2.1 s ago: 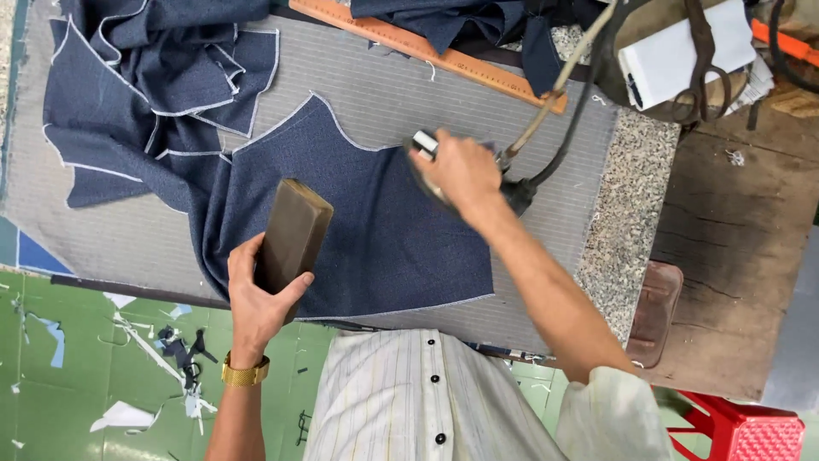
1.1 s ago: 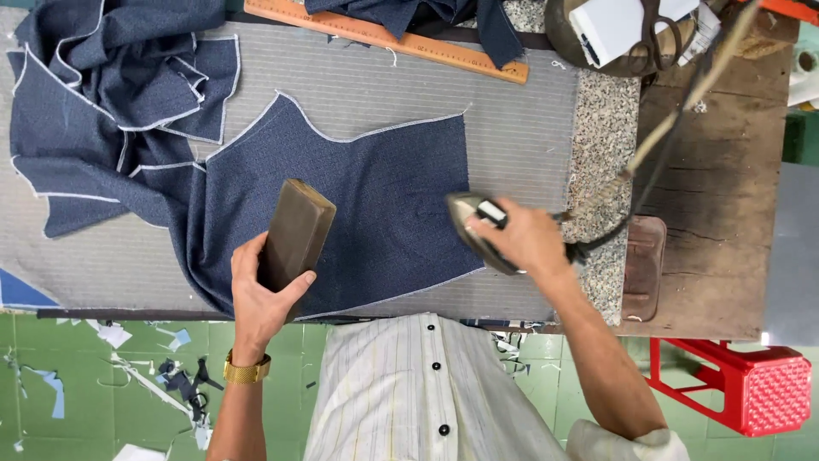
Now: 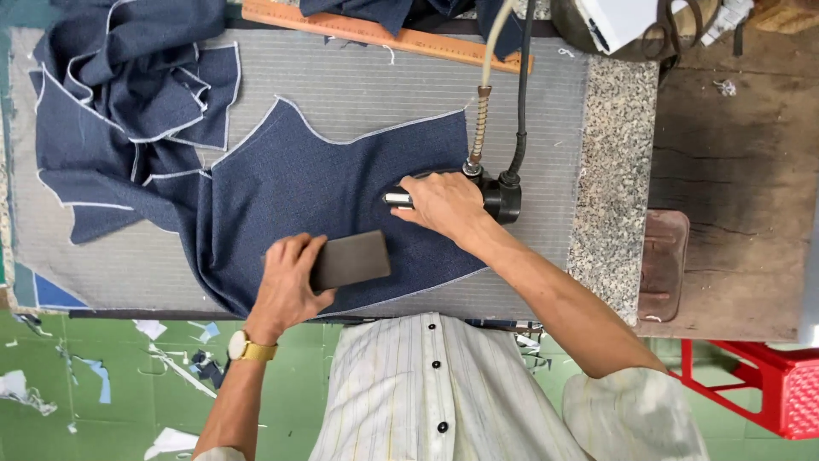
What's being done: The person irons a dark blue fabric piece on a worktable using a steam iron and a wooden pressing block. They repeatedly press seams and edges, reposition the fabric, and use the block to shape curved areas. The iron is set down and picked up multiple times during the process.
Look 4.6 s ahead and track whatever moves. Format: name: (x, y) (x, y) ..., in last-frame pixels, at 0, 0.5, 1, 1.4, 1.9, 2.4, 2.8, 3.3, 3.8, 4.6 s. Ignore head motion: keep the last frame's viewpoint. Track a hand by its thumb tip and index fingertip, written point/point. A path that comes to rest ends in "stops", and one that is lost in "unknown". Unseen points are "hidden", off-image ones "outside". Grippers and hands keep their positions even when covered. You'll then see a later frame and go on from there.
steam iron with black handle: (454, 199) (533, 217) (696, 282) (707, 269) (694, 260) (691, 261) (691, 263) (690, 263) (692, 261) (702, 258)
dark wooden pressing block: (338, 261) (435, 221) (448, 212) stops
left hand: (331, 294)/(325, 239) (422, 248)/(426, 197) (434, 238)/(440, 189) stops
right hand: (401, 212)/(412, 198) (494, 190)/(519, 190) (683, 237)/(718, 249) (709, 220)/(723, 249) (699, 212)/(717, 239) (697, 211)/(717, 237) (697, 211)/(739, 223) (695, 211)/(716, 232) (700, 213)/(722, 229) (690, 259)/(737, 261)

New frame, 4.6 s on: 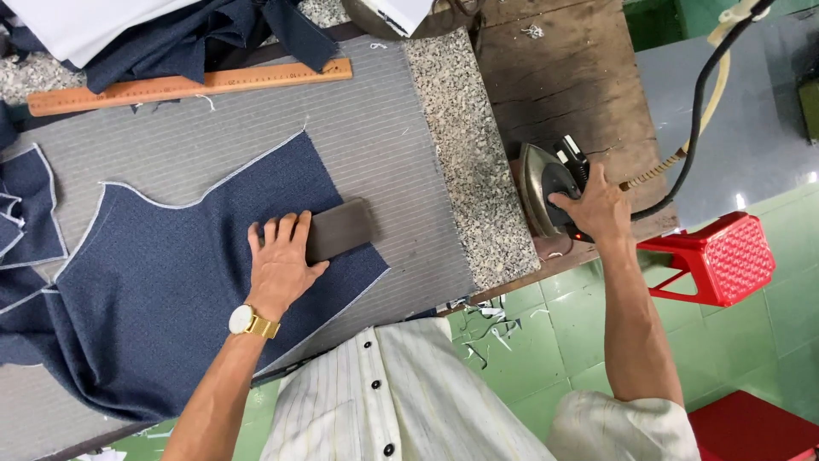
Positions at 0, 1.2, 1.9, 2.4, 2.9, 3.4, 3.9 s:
steam iron with black handle: (563, 192) (564, 195) (559, 197) (562, 198) (549, 219) (374, 266) (340, 292)
dark wooden pressing block: (326, 233) (327, 233) (324, 236) (323, 238) (321, 241) (116, 319) (103, 349)
left hand: (322, 265)/(307, 217) (322, 265)/(307, 216) (326, 266)/(306, 216) (326, 266)/(306, 217) (326, 269)/(306, 220) (155, 351)/(72, 334) (150, 369)/(72, 359)
right hand: (552, 197)/(591, 184) (553, 180)/(580, 197) (545, 204)/(587, 147) (555, 172)/(565, 178) (529, 195)/(550, 179) (329, 286)/(347, 249) (297, 349)/(325, 322)

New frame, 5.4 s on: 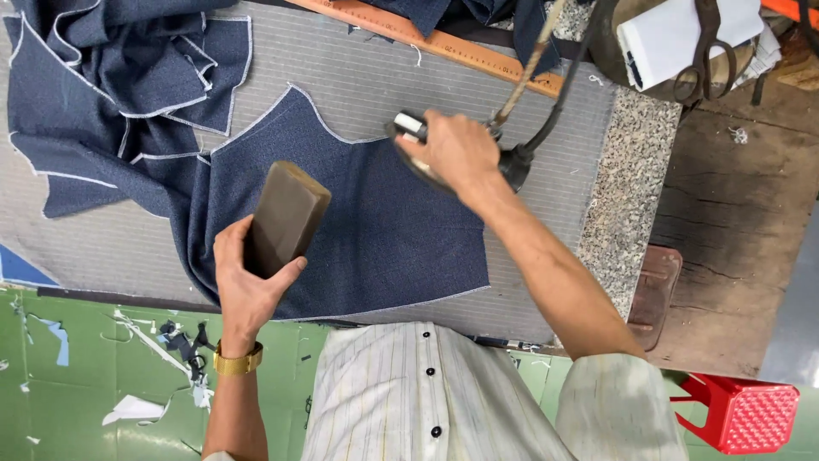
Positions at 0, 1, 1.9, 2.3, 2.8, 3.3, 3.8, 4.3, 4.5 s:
steam iron with black handle: (456, 154) (516, 258) (476, 238) (574, 303) (699, 326) (683, 300) stops
dark wooden pressing block: (285, 220) (285, 236) (350, 228) (454, 228) (456, 223) (453, 224) (451, 227) (446, 226) (444, 227)
left hand: (306, 264)/(253, 217) (299, 278)/(251, 228) (342, 265)/(323, 209) (438, 252)/(448, 203) stops
right hand: (407, 145)/(432, 136) (488, 237)/(511, 234) (434, 226)/(456, 221) (555, 275)/(578, 283) (712, 286)/(715, 307) (701, 260)/(713, 288) (706, 256)/(718, 279) (729, 251)/(738, 271) (732, 255)/(734, 279)

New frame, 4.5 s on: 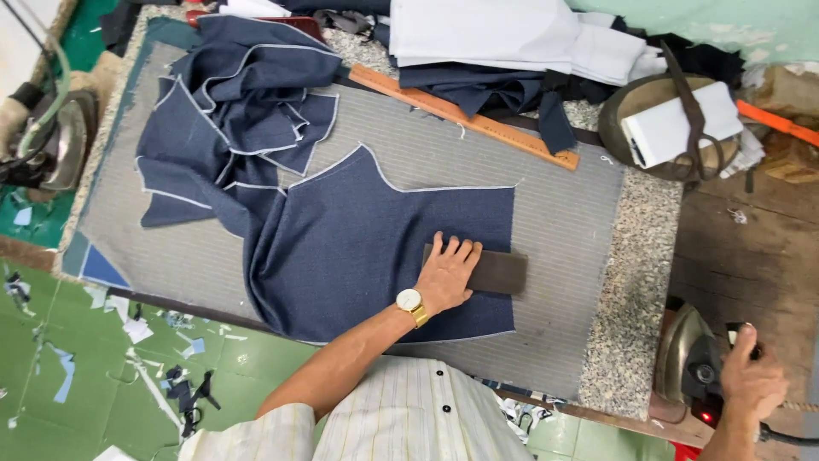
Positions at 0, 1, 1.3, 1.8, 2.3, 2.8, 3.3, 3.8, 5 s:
dark wooden pressing block: (479, 270) (479, 271) (478, 270) (478, 269) (478, 270) (477, 270) (477, 268) (476, 268) (466, 109)
left hand: (471, 294)/(480, 246) (471, 294)/(479, 244) (470, 293)/(479, 245) (471, 292)/(480, 245) (470, 294)/(480, 245) (470, 292)/(481, 244) (470, 291)/(480, 245) (470, 292)/(480, 245) (461, 146)/(468, 115)
right hand: (751, 324)/(758, 352) (764, 326)/(746, 352) (768, 331)/(753, 351) (769, 330)/(753, 349) (762, 326)/(748, 353) (761, 326)/(744, 349) (759, 327)/(750, 349) (755, 328)/(748, 349) (749, 333)/(748, 353)

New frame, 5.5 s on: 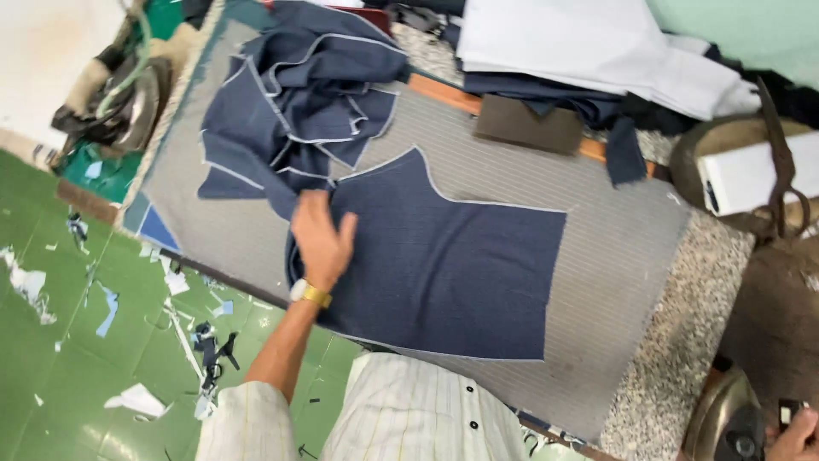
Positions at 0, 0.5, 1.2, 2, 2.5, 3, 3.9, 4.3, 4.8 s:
steam iron with black handle: (740, 423) (742, 439) stops
dark blue fabric trouser panel: (384, 256) (381, 248) (354, 198) (365, 210) (366, 168) (366, 125) (415, 129) (408, 200) (392, 240)
left hand: (351, 215)/(325, 191) (299, 153)/(258, 145) (218, 82)/(184, 48) (487, 218)/(462, 229) unknown
right hand: (817, 402)/(788, 413) (784, 412)/(769, 415) (652, 426)/(653, 415) (562, 413)/(549, 397) (516, 353)/(528, 319) (601, 231)/(597, 232) (749, 239)/(746, 227) (574, 321)/(577, 318) (535, 357)/(543, 347)

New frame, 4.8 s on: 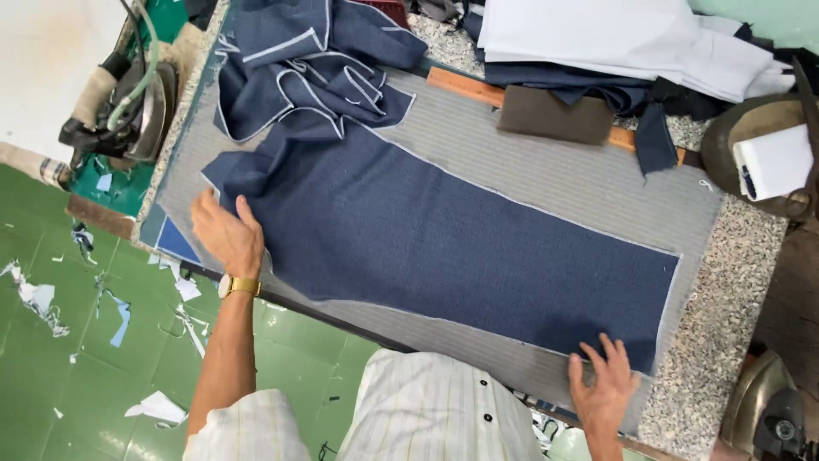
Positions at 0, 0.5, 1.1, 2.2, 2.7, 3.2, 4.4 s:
steam iron with black handle: (774, 412) (774, 412) (774, 412) (790, 409) hidden hidden (447, 226)
dark blue fabric trouser panel: (422, 243) (420, 244) (418, 244) (406, 244) stops
left hand: (245, 198)/(219, 189) (382, 122)/(374, 110) (343, 208)/(327, 183) (394, 266)/(378, 240) (321, 308)/(295, 295) (322, 213)/(308, 188) (350, 182)/(343, 154)
right hand: (575, 356)/(582, 346) (572, 354)/(593, 340) (595, 352)/(628, 345) (808, 408)/outside unknown

